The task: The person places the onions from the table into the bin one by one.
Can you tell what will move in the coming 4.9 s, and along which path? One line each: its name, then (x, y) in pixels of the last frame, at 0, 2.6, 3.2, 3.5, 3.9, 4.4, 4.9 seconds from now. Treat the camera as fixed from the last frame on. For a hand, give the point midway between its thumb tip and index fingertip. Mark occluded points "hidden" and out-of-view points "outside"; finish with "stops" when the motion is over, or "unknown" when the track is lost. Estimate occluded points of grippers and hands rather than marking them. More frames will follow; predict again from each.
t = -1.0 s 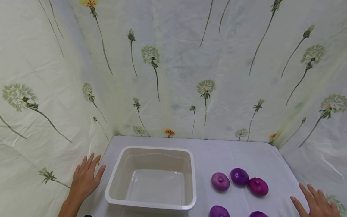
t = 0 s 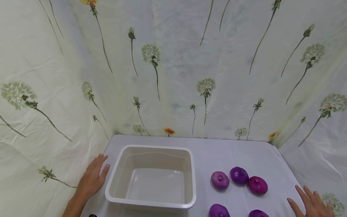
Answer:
purple onion: (258, 214) outside (260, 214) (255, 199) (243, 181) (218, 162) (194, 153)
left hand: (117, 158) (125, 162) stops
right hand: (294, 190) (258, 213) (258, 208) (253, 193) (243, 177) (222, 160) (197, 151)

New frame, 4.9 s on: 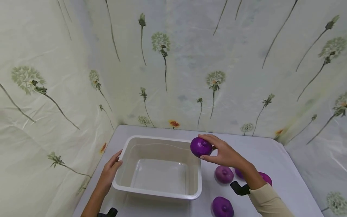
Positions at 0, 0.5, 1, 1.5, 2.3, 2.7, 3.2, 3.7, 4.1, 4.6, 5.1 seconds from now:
purple onion: (201, 147) (175, 144) (156, 149) (146, 154) (144, 163) (145, 164) stops
right hand: (205, 146) (180, 142) (161, 147) (151, 151) (150, 159) (150, 160) (149, 163) (150, 163) (150, 162) (151, 157) (152, 141)

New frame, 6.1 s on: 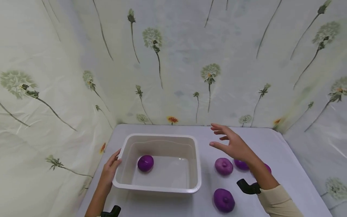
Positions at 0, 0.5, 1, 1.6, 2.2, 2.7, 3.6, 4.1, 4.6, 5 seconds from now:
purple onion: (224, 200) (224, 200) (224, 200) (224, 200) (223, 200) (223, 200) (227, 192) (230, 176) (223, 156) (212, 147)
right hand: (216, 133) (229, 155) (237, 174) (231, 193) (226, 198) (224, 197) (228, 189) (232, 173) (227, 155) (215, 148)

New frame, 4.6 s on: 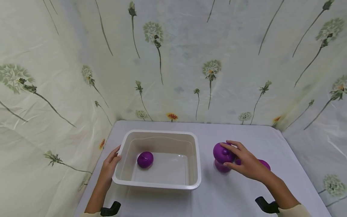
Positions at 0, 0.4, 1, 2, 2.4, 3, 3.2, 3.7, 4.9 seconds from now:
purple onion: (224, 153) (213, 145) (180, 135) (145, 153) (140, 158) (139, 170) (138, 171) (138, 174) (138, 176)
right hand: (227, 153) (216, 145) (185, 137) (150, 150) (145, 156) (144, 167) (142, 169) (143, 172) (144, 176)

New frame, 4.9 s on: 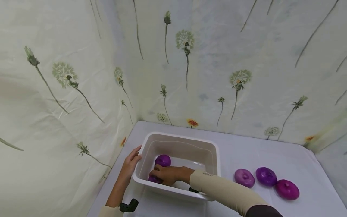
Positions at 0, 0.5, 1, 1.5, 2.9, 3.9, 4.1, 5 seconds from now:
right hand: (161, 179) (164, 175) (174, 163) (202, 149) (291, 179) (291, 186) stops

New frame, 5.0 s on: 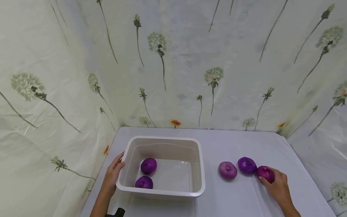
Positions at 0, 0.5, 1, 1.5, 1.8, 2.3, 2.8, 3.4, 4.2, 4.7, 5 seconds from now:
magenta onion: (266, 175) (269, 177) (272, 169) (249, 151) (238, 144) (213, 137) (196, 137) (176, 135) (151, 148) (150, 156) (151, 158)
right hand: (268, 170) (273, 173) (274, 165) (254, 149) (243, 142) (220, 137) (203, 136) (183, 134) (158, 146) (158, 153) (158, 156)

